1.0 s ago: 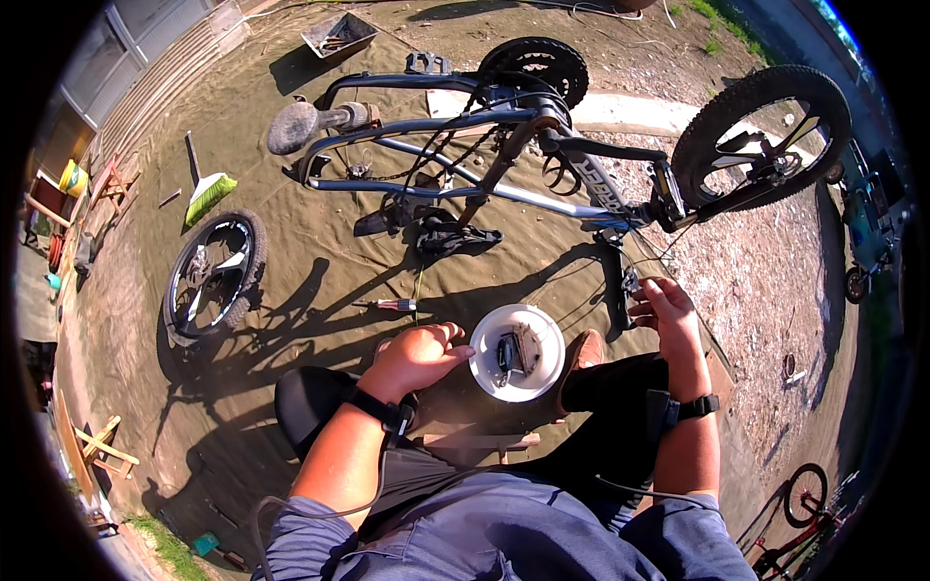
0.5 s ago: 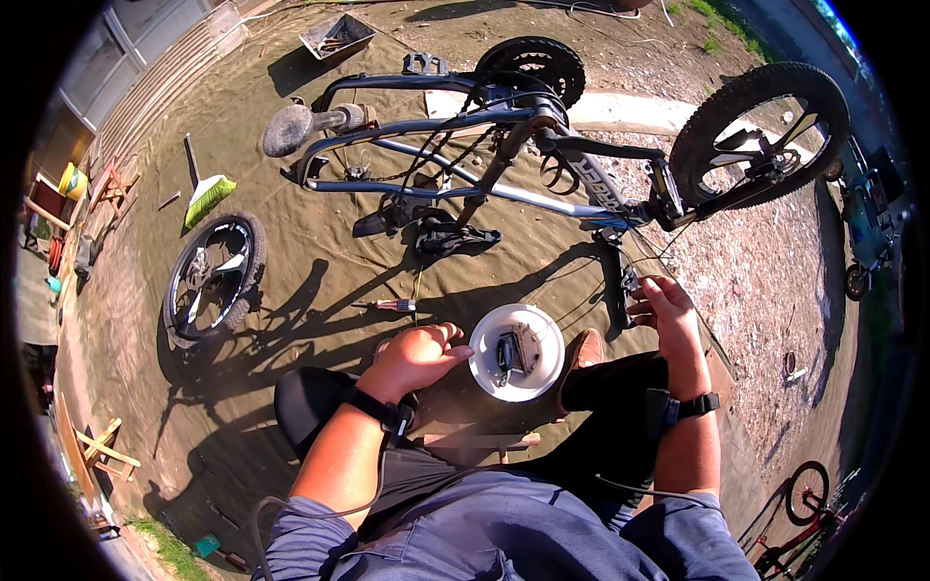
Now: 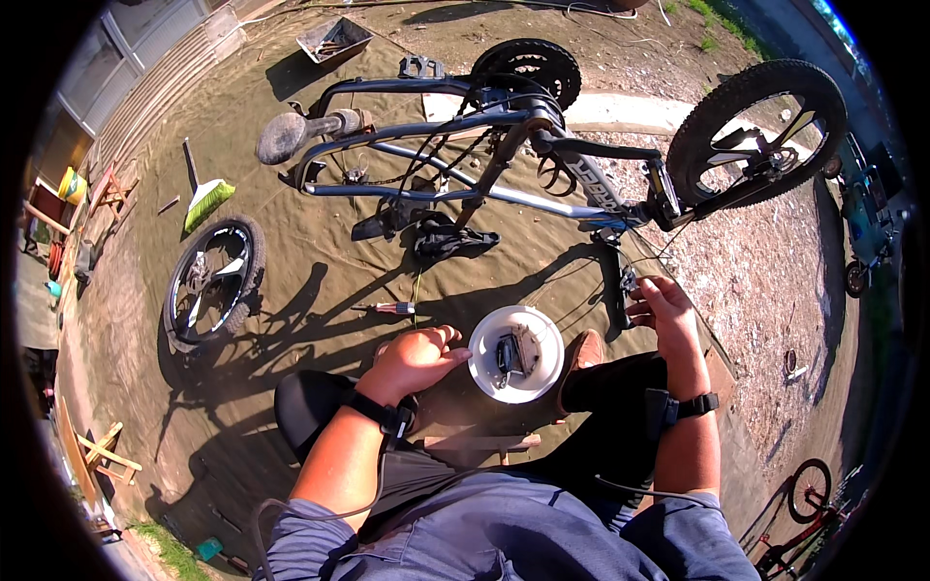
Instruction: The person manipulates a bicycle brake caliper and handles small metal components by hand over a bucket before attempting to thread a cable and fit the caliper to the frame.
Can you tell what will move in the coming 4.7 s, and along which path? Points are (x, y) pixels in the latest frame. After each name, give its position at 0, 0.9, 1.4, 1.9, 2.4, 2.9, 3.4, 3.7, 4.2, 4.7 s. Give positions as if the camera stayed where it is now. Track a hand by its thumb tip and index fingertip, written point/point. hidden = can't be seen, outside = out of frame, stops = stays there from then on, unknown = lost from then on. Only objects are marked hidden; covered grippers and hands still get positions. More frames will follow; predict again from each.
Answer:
left hand: (467, 353)/(454, 341) (476, 360)/(463, 343) (478, 371)/(465, 364) (425, 406)/(419, 410) (418, 435)/(421, 444) (415, 439)/(419, 448) (415, 431)/(419, 444) (416, 437)/(418, 447) (420, 439)/(423, 450) (424, 437)/(426, 451)
right hand: (646, 283)/(638, 281) (626, 291)/(621, 288) (556, 319)/(555, 315) (589, 60)/(581, 45) (565, 68)/(559, 70) (568, 77)/(560, 69) (578, 78)/(571, 76) (583, 81)/(574, 78) stops

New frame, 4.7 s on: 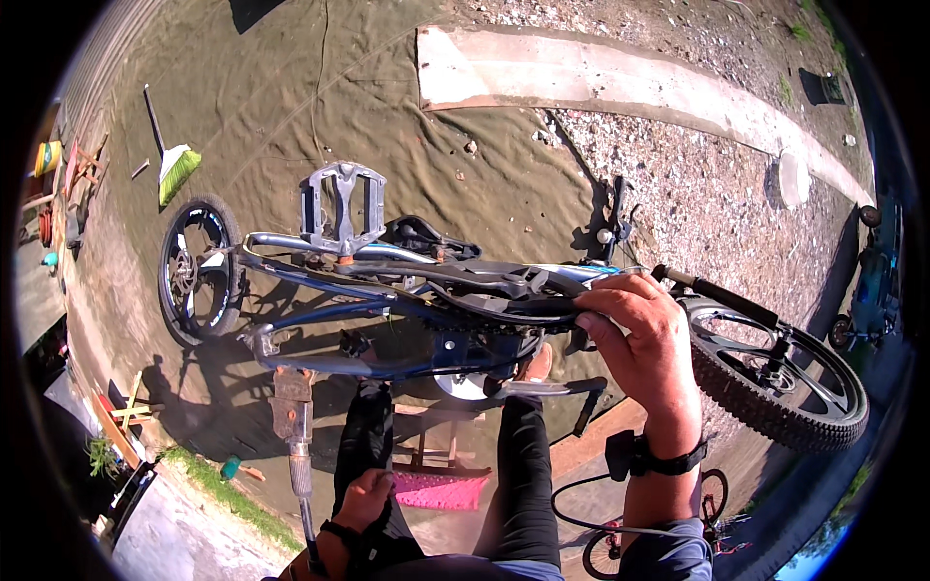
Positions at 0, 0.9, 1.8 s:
right hand: (590, 319)/(589, 308) (630, 372)/(634, 351) (523, 471)/(524, 456)

